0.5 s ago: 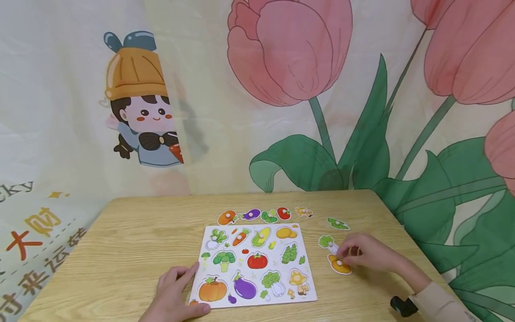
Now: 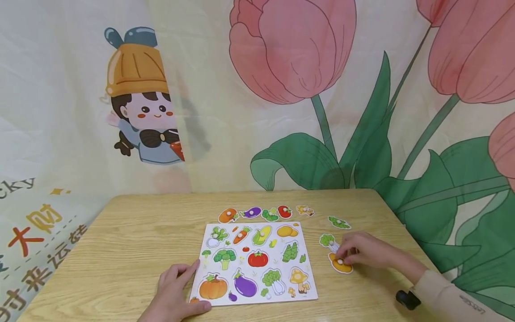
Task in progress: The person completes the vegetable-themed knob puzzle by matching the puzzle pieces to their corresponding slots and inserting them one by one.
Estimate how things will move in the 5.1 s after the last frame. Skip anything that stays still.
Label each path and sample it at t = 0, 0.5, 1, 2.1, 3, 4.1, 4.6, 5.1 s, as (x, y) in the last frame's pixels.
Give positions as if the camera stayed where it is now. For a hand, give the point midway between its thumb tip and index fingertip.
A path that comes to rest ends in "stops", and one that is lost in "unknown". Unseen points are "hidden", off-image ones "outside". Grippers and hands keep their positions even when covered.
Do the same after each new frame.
orange-yellow potato puzzle piece: (340, 263) (340, 263) (338, 263) (294, 233) (287, 231) stops
right hand: (323, 258) (322, 259) (320, 258) (281, 230) (273, 227) stops

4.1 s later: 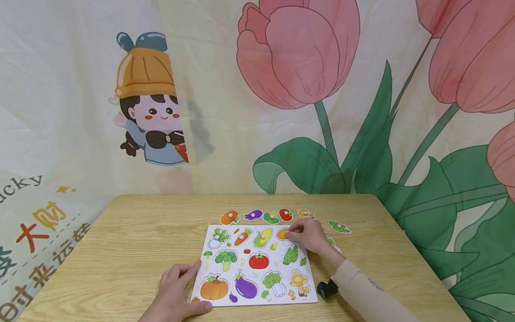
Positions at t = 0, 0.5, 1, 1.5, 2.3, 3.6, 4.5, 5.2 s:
right hand: (274, 230) (274, 230) (274, 230) (274, 230) (274, 231) (274, 228) (263, 214) (258, 215)

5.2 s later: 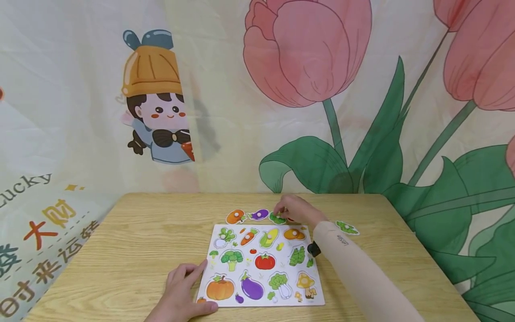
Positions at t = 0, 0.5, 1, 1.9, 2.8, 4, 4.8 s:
green broccoli puzzle piece: (277, 218) (277, 217) (273, 219) (259, 245) (240, 254) (233, 257) (230, 257)
right hand: (264, 215) (263, 216) (260, 217) (247, 242) (229, 252) (224, 254) (220, 254)

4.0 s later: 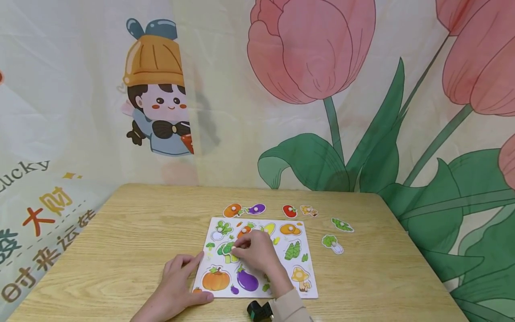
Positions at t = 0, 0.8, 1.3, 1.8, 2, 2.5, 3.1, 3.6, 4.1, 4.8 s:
right hand: (221, 247) (217, 247) (216, 247) (217, 247) (216, 247) (216, 248) (222, 240) (242, 227) (269, 209) (278, 203)

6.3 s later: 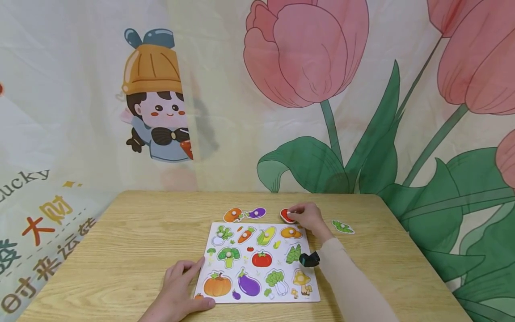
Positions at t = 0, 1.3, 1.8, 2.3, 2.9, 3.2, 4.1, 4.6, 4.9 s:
red tomato puzzle piece: (287, 216) (267, 255) (263, 259) stops
right hand: (275, 211) (253, 249) (250, 253) (248, 254) (247, 255) (247, 255) (247, 255) (256, 247) (271, 235)

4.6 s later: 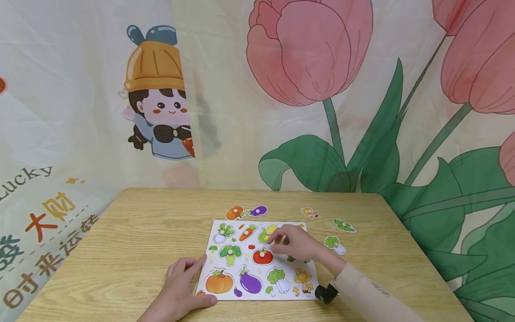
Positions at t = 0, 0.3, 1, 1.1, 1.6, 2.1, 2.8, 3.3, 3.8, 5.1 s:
green pea pod puzzle piece: (344, 225) (344, 225) (344, 225) (344, 225) (344, 225) (345, 225) (344, 225) (342, 227) (328, 229) (301, 244)
right hand: (257, 245) (273, 233) (321, 217) (325, 217) (329, 221) (329, 223) (329, 223) (327, 224) (313, 225) (287, 241)

